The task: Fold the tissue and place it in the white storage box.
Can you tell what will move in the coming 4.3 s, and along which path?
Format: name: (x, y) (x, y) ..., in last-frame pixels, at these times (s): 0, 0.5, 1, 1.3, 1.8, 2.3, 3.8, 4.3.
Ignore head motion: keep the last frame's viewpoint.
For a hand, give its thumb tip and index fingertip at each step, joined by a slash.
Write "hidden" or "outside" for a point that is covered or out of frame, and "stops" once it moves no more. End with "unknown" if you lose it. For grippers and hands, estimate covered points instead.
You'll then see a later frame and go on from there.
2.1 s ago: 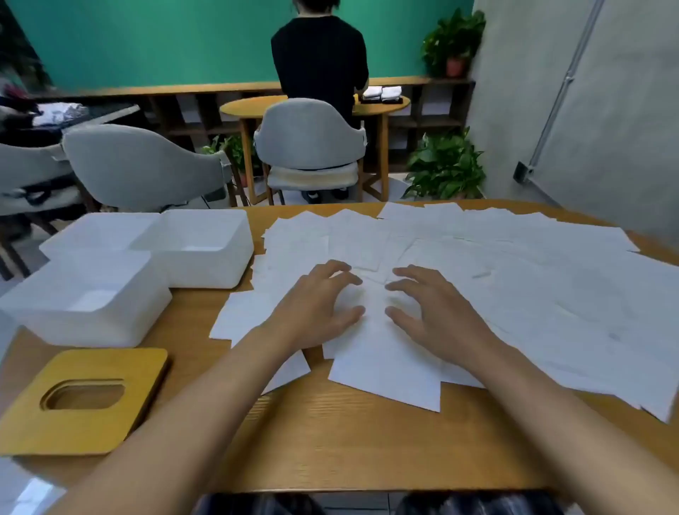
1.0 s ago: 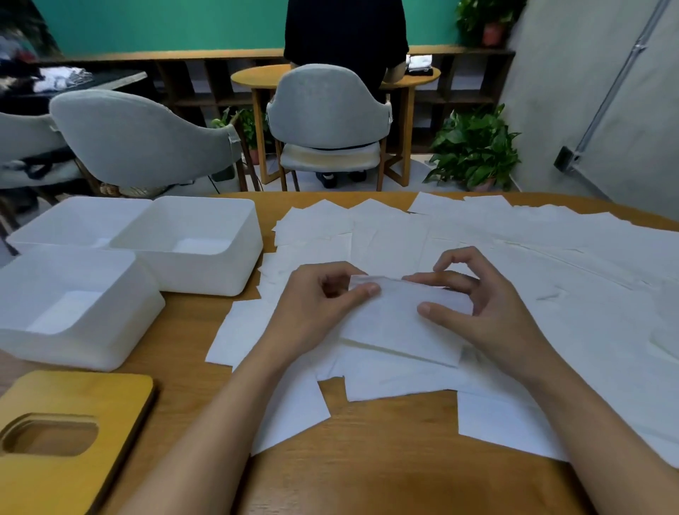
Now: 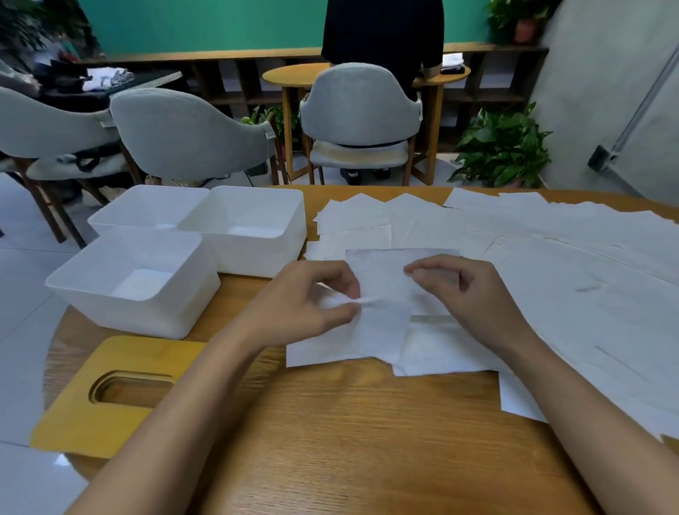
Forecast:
stack of white tissues: (416, 282) (414, 286) (410, 292) (410, 312) (476, 270) (474, 270) (479, 283) (470, 278)
white tissue sheet: (355, 324) (389, 297) hidden hidden hidden hidden hidden hidden
white tissue sheet: (446, 350) (446, 350) (446, 350) (446, 350) (446, 350) (457, 346) (452, 345) (461, 325)
left hand: (354, 305)/(357, 299) (397, 276)/(392, 255) (390, 270)/(389, 269) (397, 277)/(399, 280) (445, 295)/(432, 268) (455, 340)/(454, 337) (457, 312)/(440, 287) (456, 338)/(456, 339)
right hand: (415, 273)/(407, 271) (420, 276)/(418, 272) (425, 280)/(437, 239) (424, 292)/(413, 286) (500, 268)/(486, 259) (496, 271)/(479, 257) (499, 268)/(517, 230) (481, 279)/(471, 272)

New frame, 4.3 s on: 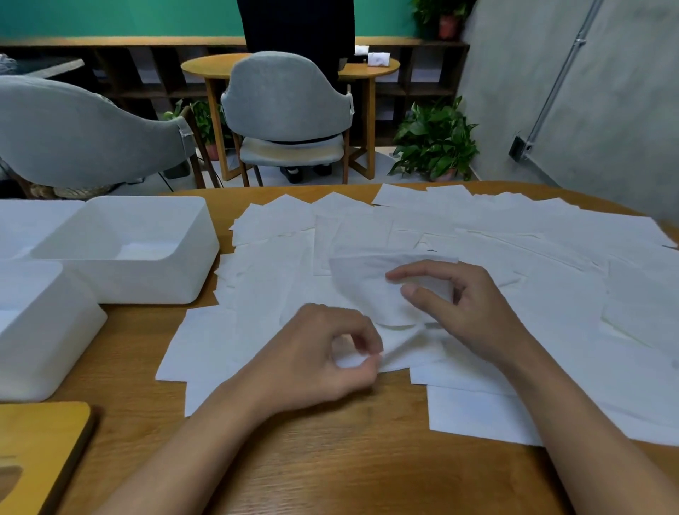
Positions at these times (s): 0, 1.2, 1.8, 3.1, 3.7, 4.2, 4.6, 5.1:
stack of white tissues: (390, 287) (363, 292) (408, 267) (363, 291) (369, 282) (367, 301) (357, 291) (401, 271)
white tissue sheet: (382, 342) (358, 303) hidden hidden hidden hidden hidden hidden
white tissue sheet: hidden (374, 349) (374, 349) (359, 305) hidden hidden hidden hidden
white tissue sheet: hidden hidden hidden (370, 356) (370, 356) (370, 356) (370, 356) (394, 341)
left hand: (378, 357)/(378, 358) (337, 274)/(328, 249) (353, 338)/(337, 304) (343, 278)/(338, 278) (357, 280)/(314, 229) (359, 310)/(353, 271) (338, 274)/(332, 256) (388, 381)/(386, 346)
right hand: (401, 287)/(390, 280) (389, 299)/(375, 283) (433, 269)/(419, 247) (383, 303)/(376, 275) (396, 278)/(425, 208) (368, 315)/(386, 239) (387, 309)/(382, 248) (423, 276)/(406, 255)

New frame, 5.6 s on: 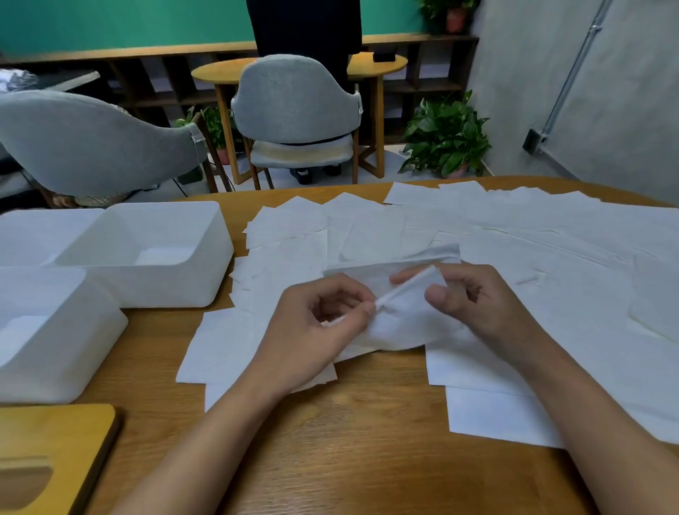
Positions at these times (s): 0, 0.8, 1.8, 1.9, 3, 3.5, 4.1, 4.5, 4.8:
stack of white tissues: (395, 274) (391, 296) (392, 285) (403, 279) (419, 255) (396, 286) (373, 321) (374, 313) (381, 299)
white tissue sheet: hidden hidden (292, 343) (292, 343) (302, 325) (349, 323) (364, 332) hidden hidden
left hand: (368, 306)/(373, 308) (380, 297)/(345, 230) (324, 280)/(316, 238) (306, 291)/(307, 256) (327, 294)/(331, 289) (370, 313)/(360, 262) (365, 295)/(354, 255) (359, 286)/(347, 252) (358, 277)/(333, 232)
right hand: (416, 287)/(398, 285) (411, 284)/(426, 216) (408, 290)/(394, 277) (416, 284)/(402, 270) (428, 265)/(419, 250) (382, 310)/(375, 301) (379, 313)/(382, 239) (381, 304)/(393, 224) (399, 288)/(425, 216)

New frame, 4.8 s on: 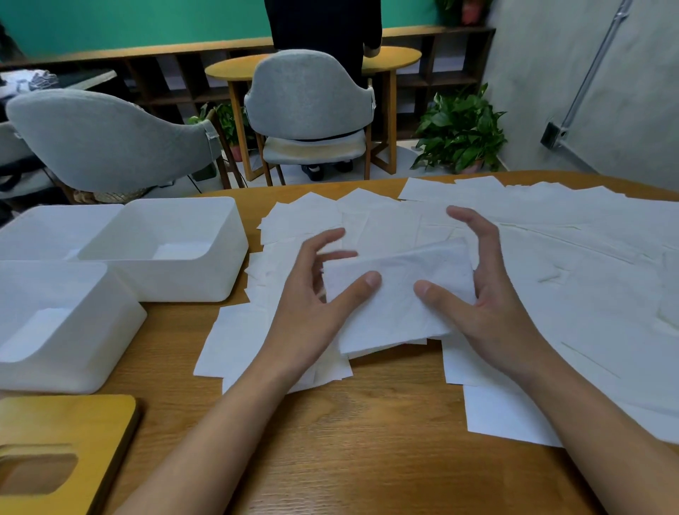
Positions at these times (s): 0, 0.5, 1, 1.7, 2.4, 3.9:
stack of white tissues: (399, 295) (427, 267) (423, 270) (427, 274) (406, 308) (414, 270)
white tissue sheet: hidden (378, 329) (385, 325) (400, 290) hidden hidden
white tissue sheet: hidden hidden hidden (389, 337) hidden (411, 310)
left hand: (376, 273)/(350, 228) (383, 320)/(371, 269) (389, 334)/(382, 323) (389, 299)/(384, 266) (379, 289)/(369, 254) (378, 299)/(383, 302)
right hand: (418, 285)/(445, 211) (443, 272)/(428, 250) (440, 274)/(422, 254) (430, 282)/(423, 278) (422, 292)/(427, 224) (431, 286)/(415, 286)

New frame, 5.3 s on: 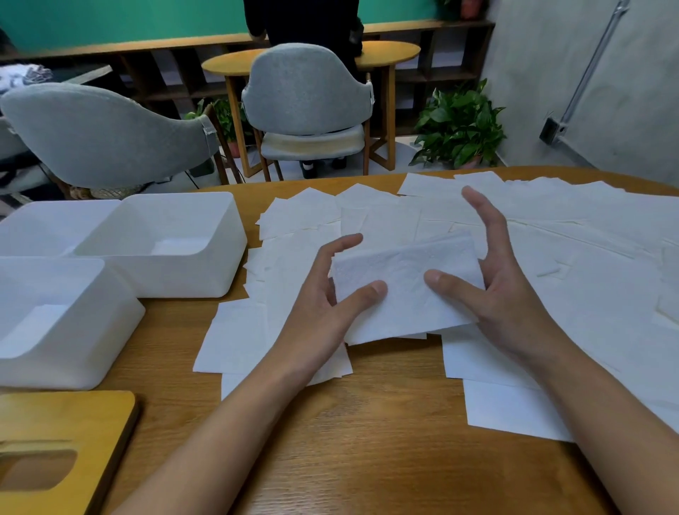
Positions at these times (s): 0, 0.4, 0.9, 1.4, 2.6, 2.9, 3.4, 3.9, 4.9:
stack of white tissues: (406, 289) (403, 291) (417, 277) (421, 268) (401, 285) (407, 280) (424, 271) (418, 253) (392, 294)
white tissue sheet: hidden hidden (305, 312) (317, 322) hidden hidden hidden hidden hidden
white tissue sheet: hidden hidden hidden hidden hidden hidden (307, 262) (385, 313) hidden
left hand: (382, 279)/(362, 233) (370, 281)/(359, 232) (318, 290)/(309, 245) (335, 279)/(339, 274) (364, 272)/(351, 231) (349, 268)/(330, 230) (309, 278)/(313, 270) (348, 287)/(361, 285) (351, 257)/(348, 237)
right hand: (426, 273)/(464, 189) (422, 290)/(407, 273) (432, 274)/(419, 260) (432, 265)/(420, 248) (418, 276)/(443, 198) (428, 277)/(410, 260) (443, 269)/(423, 252) (428, 270)/(417, 245) (413, 280)/(437, 199)

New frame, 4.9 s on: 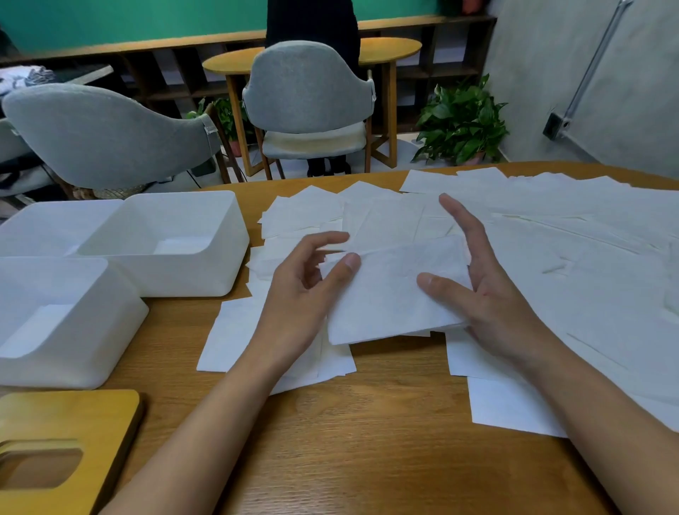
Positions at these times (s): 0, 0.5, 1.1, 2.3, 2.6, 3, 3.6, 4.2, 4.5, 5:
stack of white tissues: (396, 291) (401, 290) (423, 263) (402, 294) (411, 284) (397, 279) (424, 263) (398, 268) (419, 258) (402, 294)
white tissue sheet: hidden hidden hidden hidden hidden hidden (333, 318) (377, 307) (392, 292) (391, 304)
left hand: (354, 255)/(351, 235) (352, 256)/(342, 236) (395, 321)/(389, 323) (373, 272)/(363, 244) (373, 264)/(346, 228) (361, 271)/(344, 224) (370, 336)/(364, 322) (392, 296)/(394, 293) (376, 300)/(376, 272) (362, 273)/(361, 267)
right hand: (417, 277)/(440, 196) (421, 282)/(400, 264) (440, 265)/(422, 244) (421, 285)/(428, 206) (428, 271)/(451, 189) (419, 287)/(400, 254) (441, 268)/(423, 248) (403, 323)/(396, 292) (430, 274)/(430, 273) (425, 295)/(412, 269)

